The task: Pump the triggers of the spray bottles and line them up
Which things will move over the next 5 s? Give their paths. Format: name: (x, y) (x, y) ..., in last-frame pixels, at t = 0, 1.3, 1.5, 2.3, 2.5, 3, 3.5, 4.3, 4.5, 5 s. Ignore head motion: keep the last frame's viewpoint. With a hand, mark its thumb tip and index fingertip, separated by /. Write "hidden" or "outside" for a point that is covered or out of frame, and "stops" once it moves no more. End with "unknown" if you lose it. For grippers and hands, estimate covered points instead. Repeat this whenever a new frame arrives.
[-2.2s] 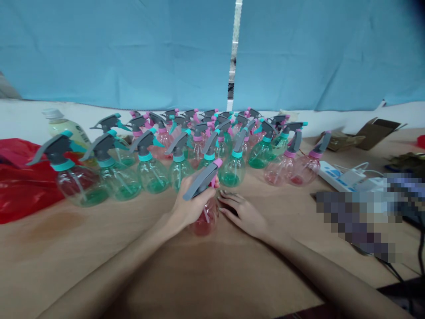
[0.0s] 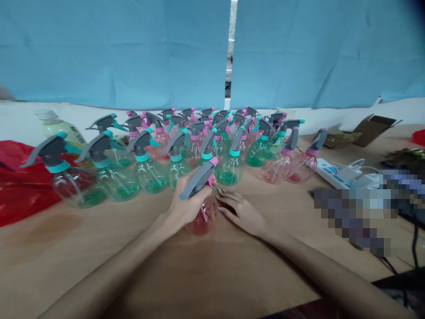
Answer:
pink spray bottle with grey trigger: (201, 204) (243, 200) (259, 196) (260, 164) (256, 161) stops
pink spray bottle with grey trigger: (280, 162) (280, 162) (280, 162) (280, 162) (280, 162) (280, 162) (280, 162) (288, 182) (272, 194) (199, 212)
left hand: (208, 188)/(213, 186) (257, 191)/(255, 176) (278, 194)/(271, 173) (245, 188)/(245, 196) (246, 189)/(246, 197) (247, 190)/(247, 199) (247, 190)/(247, 198) (260, 197)/(256, 198) (267, 199)/(260, 177) (205, 192)/(211, 177)
right hand: (221, 209)/(215, 198) (229, 232)/(236, 201) (246, 224)/(255, 197) (255, 174)/(269, 163) (251, 171)/(265, 160) (251, 168)/(265, 152) (284, 158)/(297, 148) (285, 190)/(293, 177) (264, 212)/(272, 195) (190, 239)/(206, 206)

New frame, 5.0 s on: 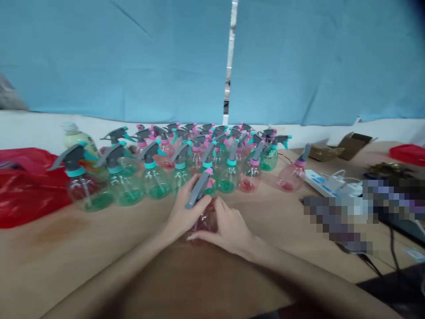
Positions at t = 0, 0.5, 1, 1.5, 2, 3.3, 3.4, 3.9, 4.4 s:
pink spray bottle with grey trigger: (202, 213) (193, 210) (194, 208) (197, 204) stops
left hand: (208, 195)/(213, 181) (200, 195)/(204, 190) (200, 195)/(207, 191) (202, 195)/(210, 177) (203, 195)/(210, 181) (202, 192)/(206, 192) (202, 192)/(208, 191) (204, 192)/(206, 191) (205, 190)/(210, 188)
right hand: (193, 237)/(207, 209) (224, 214)/(221, 206) (224, 215)/(220, 204) stops

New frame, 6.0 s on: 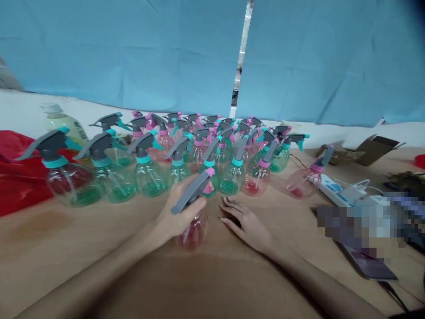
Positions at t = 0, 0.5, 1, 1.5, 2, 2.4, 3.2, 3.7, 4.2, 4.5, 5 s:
left hand: (202, 197)/(206, 196) (203, 196)/(208, 196) (204, 196)/(212, 190) (205, 195)/(210, 192) (203, 197)/(207, 197) (204, 196)/(209, 197) (209, 193)/(215, 185) (208, 193)/(214, 189) (208, 192)/(209, 195) (208, 192)/(207, 197) (208, 193)/(211, 190)

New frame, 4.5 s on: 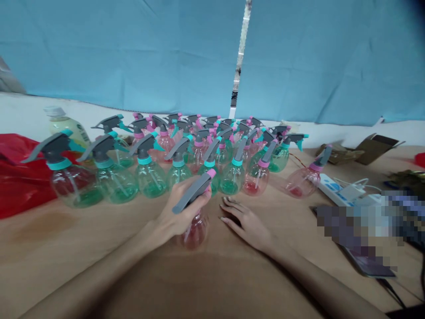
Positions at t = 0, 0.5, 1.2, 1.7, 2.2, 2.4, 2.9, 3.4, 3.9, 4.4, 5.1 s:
pink spray bottle with grey trigger: (194, 215) (190, 220) (276, 232) (344, 203) (312, 171) (307, 168) (283, 174) stops
pink spray bottle with grey trigger: (308, 176) (308, 176) (308, 176) (308, 176) (308, 176) (308, 176) (308, 176) (310, 171) (316, 179) (276, 206) (191, 218)
left hand: (208, 193)/(207, 197) (208, 193)/(211, 190) (275, 208)/(266, 190) (281, 227)/(278, 206) (271, 233)/(279, 235) (270, 235)/(277, 232) (272, 235)/(277, 225) (275, 234)/(280, 224) (275, 228)/(278, 221) (278, 213)/(269, 183) (198, 198)/(205, 186)
right hand: (225, 221)/(219, 206) (221, 236)/(218, 210) (234, 255)/(243, 215) (291, 210)/(301, 191) (280, 181)/(293, 171) (278, 176)/(291, 167) (314, 176)/(316, 174) (303, 176)/(313, 165) (308, 187)/(319, 176) (264, 222)/(275, 204) (174, 259)/(197, 208)

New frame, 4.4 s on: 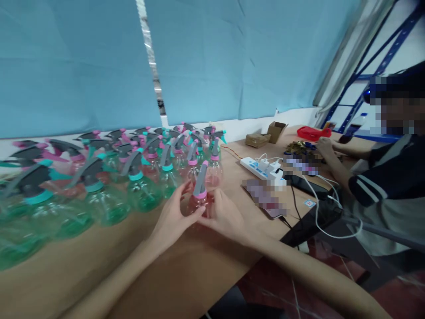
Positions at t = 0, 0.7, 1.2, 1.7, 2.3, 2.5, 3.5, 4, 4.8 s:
pink spray bottle with grey trigger: (200, 200) (115, 246) (105, 251) (101, 251) (105, 249) (105, 248) (105, 246) (108, 245) (111, 242)
left hand: (201, 206)/(193, 183) (116, 222)/(124, 207) (111, 225)/(123, 215) (109, 227)/(123, 213) (113, 226)/(128, 200) (116, 226)/(128, 200) (111, 223)/(121, 218) unknown
right hand: (194, 218)/(205, 199) (94, 303)/(128, 232) (149, 264)/(147, 228) (150, 271)/(144, 231) (149, 264)/(146, 230) (148, 261)/(145, 230) (153, 242)/(145, 233) stops

